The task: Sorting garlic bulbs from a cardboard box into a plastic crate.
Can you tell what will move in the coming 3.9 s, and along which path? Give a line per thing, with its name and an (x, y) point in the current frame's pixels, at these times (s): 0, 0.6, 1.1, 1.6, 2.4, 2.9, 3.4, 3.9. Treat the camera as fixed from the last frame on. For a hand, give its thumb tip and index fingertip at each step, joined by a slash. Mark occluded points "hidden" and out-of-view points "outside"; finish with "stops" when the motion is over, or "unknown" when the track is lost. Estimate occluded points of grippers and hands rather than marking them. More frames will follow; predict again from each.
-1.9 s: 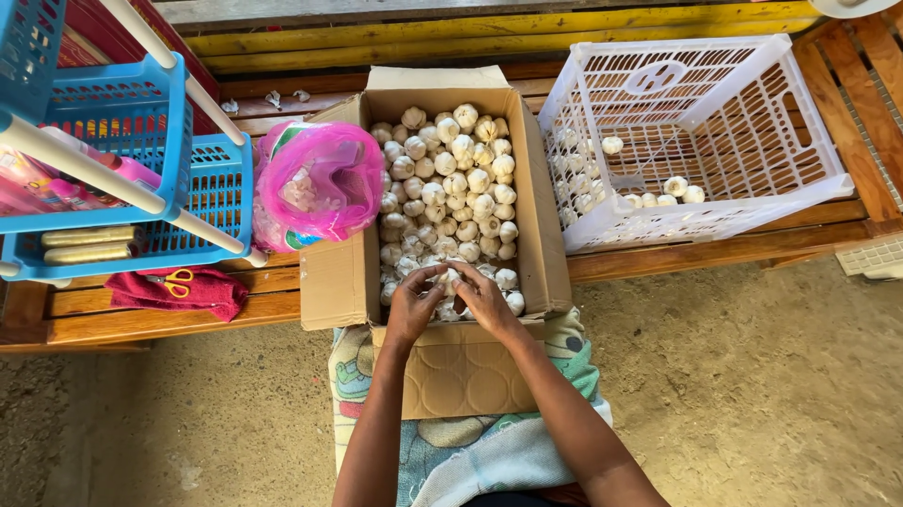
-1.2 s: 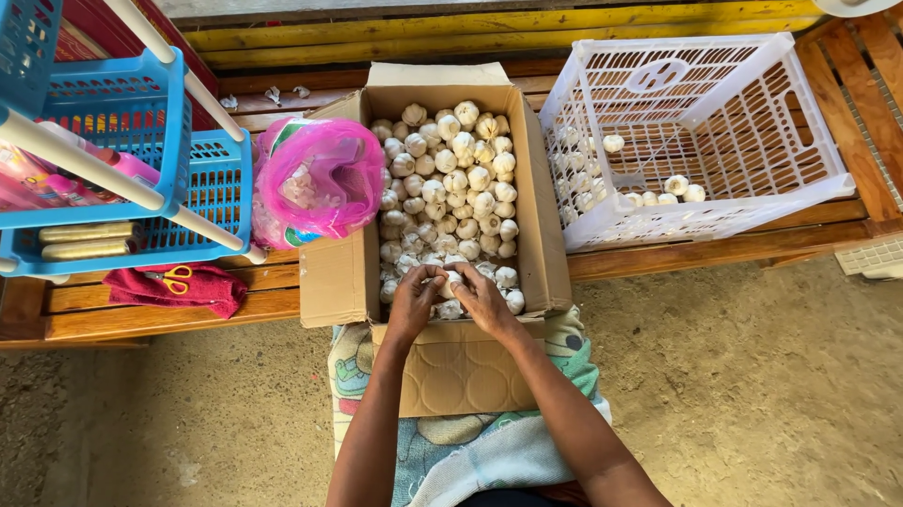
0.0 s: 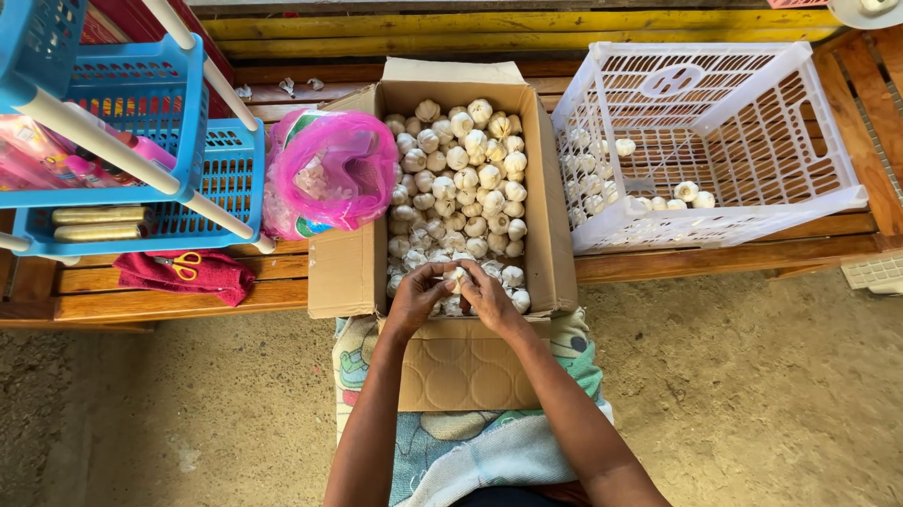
left hand: (452, 281)/(456, 267) (446, 275)/(445, 253) (457, 291)/(447, 270) (461, 292)/(454, 269) (464, 284)/(460, 266) (468, 295)/(458, 275) (456, 285)/(454, 270) (461, 287)/(459, 270)
right hand: (461, 277)/(454, 264) (459, 279)/(460, 265) (462, 284)/(464, 276) (471, 274)/(472, 273) (473, 281)/(471, 283) (476, 282)/(471, 289) (461, 296)/(463, 283) (470, 284)/(471, 286)

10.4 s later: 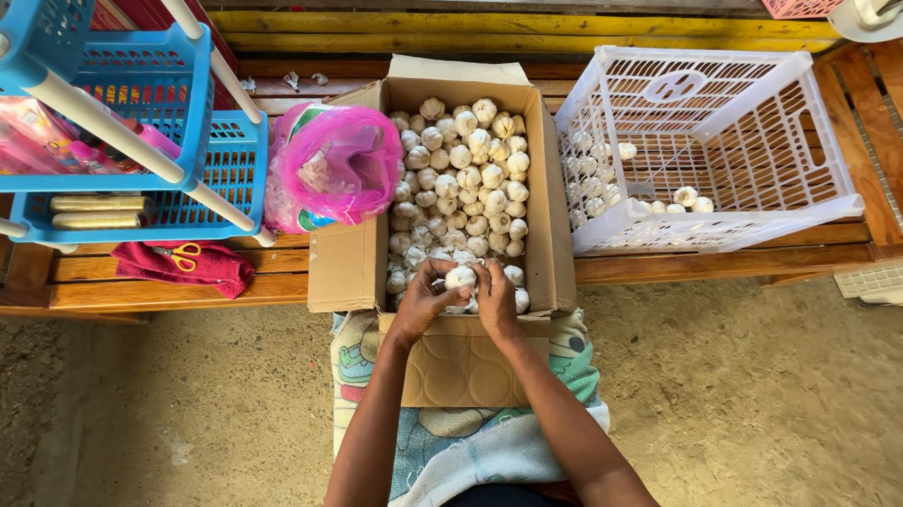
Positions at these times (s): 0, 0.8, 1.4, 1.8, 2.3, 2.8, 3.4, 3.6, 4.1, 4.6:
right hand: (477, 266)/(476, 267) (472, 270)/(462, 265) (465, 282)/(462, 268) (468, 284)/(462, 268) (471, 287)/(463, 271) (470, 285)/(462, 271) (468, 283)/(458, 267) (469, 282)/(459, 266) (463, 279)/(460, 272) (468, 273)/(463, 270)

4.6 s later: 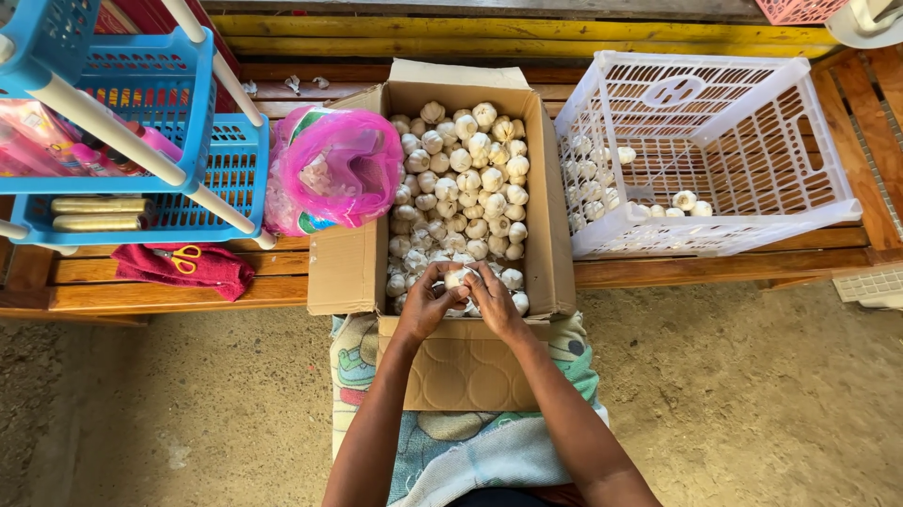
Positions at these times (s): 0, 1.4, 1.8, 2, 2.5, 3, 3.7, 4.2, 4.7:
bunch of papery garlic skins: (471, 284) (443, 219) (360, 161) (359, 162) hidden hidden hidden hidden hidden
right hand: (469, 274)/(463, 271) (440, 200)/(431, 218) (344, 157)/(362, 156) (347, 153)/(359, 152) (464, 251)/(462, 247) (474, 282)/(473, 275) (470, 290)/(473, 282) (473, 291)/(479, 284) (476, 283)/(477, 281)

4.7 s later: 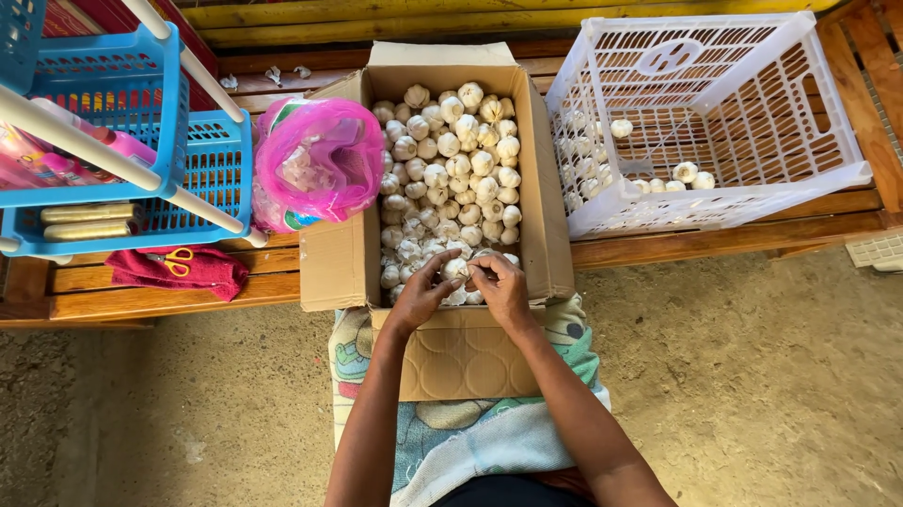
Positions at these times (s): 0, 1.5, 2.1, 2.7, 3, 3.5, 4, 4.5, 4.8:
right hand: (471, 270)/(472, 268) (465, 278)/(467, 269) (469, 271)/(471, 266) (484, 255)/(482, 256) (479, 263)/(479, 264) (474, 266)/(466, 255) (469, 273)/(470, 267) stops

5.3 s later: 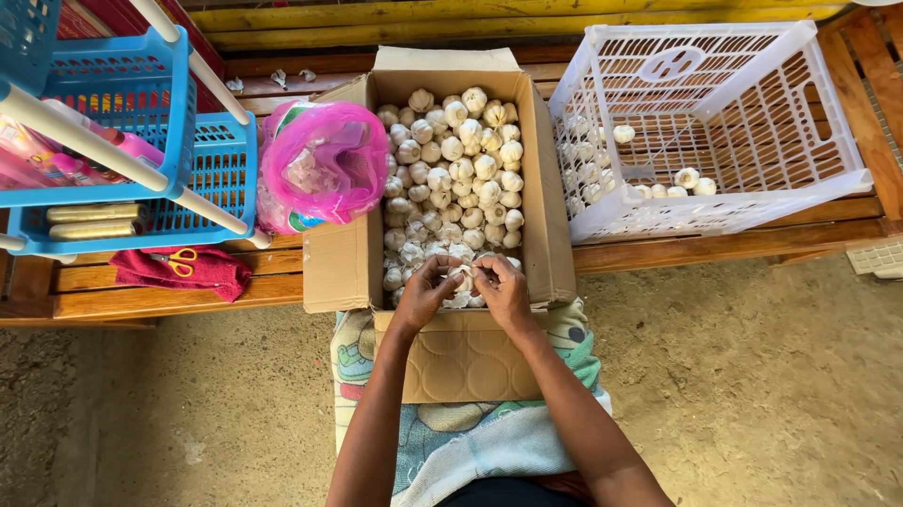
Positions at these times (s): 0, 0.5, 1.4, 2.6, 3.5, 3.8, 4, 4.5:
left hand: (461, 276)/(460, 264) (465, 283)/(463, 261) (466, 288)/(462, 264) (469, 292)/(469, 265) (470, 295)/(471, 269) (477, 292)/(471, 270) (464, 287)/(459, 268) (471, 294)/(467, 260)

